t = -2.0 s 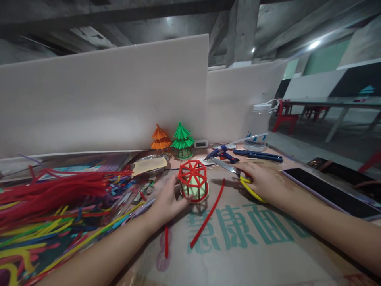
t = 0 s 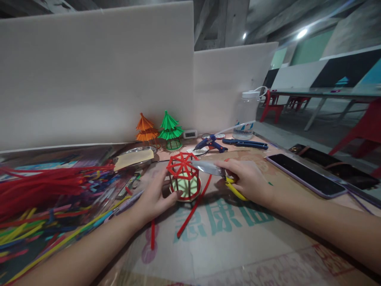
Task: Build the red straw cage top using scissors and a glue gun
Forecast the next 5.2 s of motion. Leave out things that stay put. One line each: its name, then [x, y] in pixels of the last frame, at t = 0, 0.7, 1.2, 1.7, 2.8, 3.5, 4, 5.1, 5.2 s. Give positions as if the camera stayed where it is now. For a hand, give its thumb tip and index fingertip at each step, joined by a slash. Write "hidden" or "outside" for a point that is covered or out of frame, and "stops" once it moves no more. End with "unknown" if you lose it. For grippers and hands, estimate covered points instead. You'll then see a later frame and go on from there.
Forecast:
scissors with red and yellow handles: [223, 173] [219, 173] [219, 173] [220, 174] [227, 167] [224, 167] [223, 168] [219, 172] [220, 172]
left hand: [180, 190]/[180, 170] [179, 184]/[178, 173] [179, 188]/[178, 176] [179, 189]/[179, 176] [175, 182]/[174, 172] [176, 187]/[182, 176] [180, 189]/[179, 181] [179, 190]/[175, 180] [179, 190]/[175, 181]

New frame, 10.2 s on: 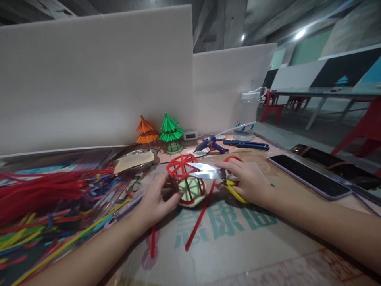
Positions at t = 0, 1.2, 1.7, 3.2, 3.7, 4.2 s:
red pipe-cleaner cage with pale green base: [187, 180] [181, 174] stops
scissors with red and yellow handles: [222, 173] [227, 158] [226, 162] stops
short red pipe cleaner: [153, 241] [153, 241] [153, 241] [147, 179] [148, 177] [144, 177]
left hand: [180, 191]/[180, 185] [174, 184]/[175, 174] [176, 185]/[176, 169] [128, 188]/[137, 184] [118, 194]/[123, 196] [132, 178]/[136, 180]
right hand: [221, 182]/[215, 166] [230, 163]/[225, 153] [229, 163]/[223, 161] unknown

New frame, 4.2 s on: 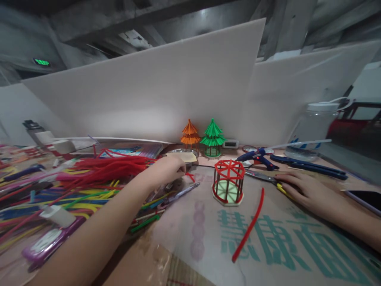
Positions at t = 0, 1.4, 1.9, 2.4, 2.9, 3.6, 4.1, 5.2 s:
long red pipe cleaner: [252, 225] hidden [257, 166] [273, 194] [292, 201] [246, 157] [251, 145] [271, 161]
left hand: [182, 174]/[183, 177] [211, 193]/[209, 189] [217, 184]/[210, 181] [231, 191]/[225, 195] [232, 197]/[226, 201] [201, 158]/[196, 164] [199, 153]/[197, 162] [244, 213]/[233, 221]

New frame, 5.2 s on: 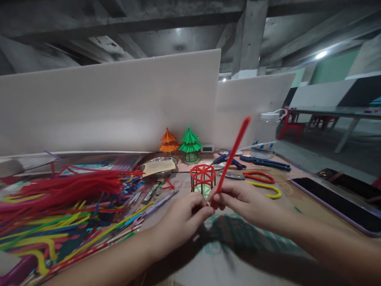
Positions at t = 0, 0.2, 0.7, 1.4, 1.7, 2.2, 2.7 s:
red pipe-cleaner cage with pale green base: [203, 180] [203, 180] [203, 180] [203, 180] [202, 186] [202, 188] [202, 191]
long red pipe cleaner: [230, 161] [235, 129] [242, 129] [216, 158] [213, 159] [218, 161] [220, 159]
left hand: [214, 210]/[205, 220] [201, 191]/[193, 204] [175, 180]/[183, 173] [179, 183]/[184, 179] [183, 185]/[184, 182] [184, 185]/[188, 187] [193, 195]/[194, 199]
right hand: [212, 196]/[211, 207] [222, 171]/[225, 184] [223, 167]/[225, 177] [217, 178]/[216, 183] [214, 181]/[216, 189] [217, 179]/[217, 186] [218, 177]/[221, 185]

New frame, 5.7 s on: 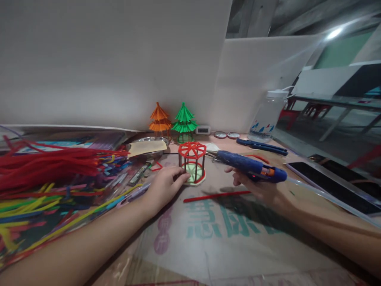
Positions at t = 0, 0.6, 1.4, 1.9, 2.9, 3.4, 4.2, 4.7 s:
blue hot glue gun: [247, 166] [243, 173] [237, 181] [238, 181] [237, 181] [239, 173] stops

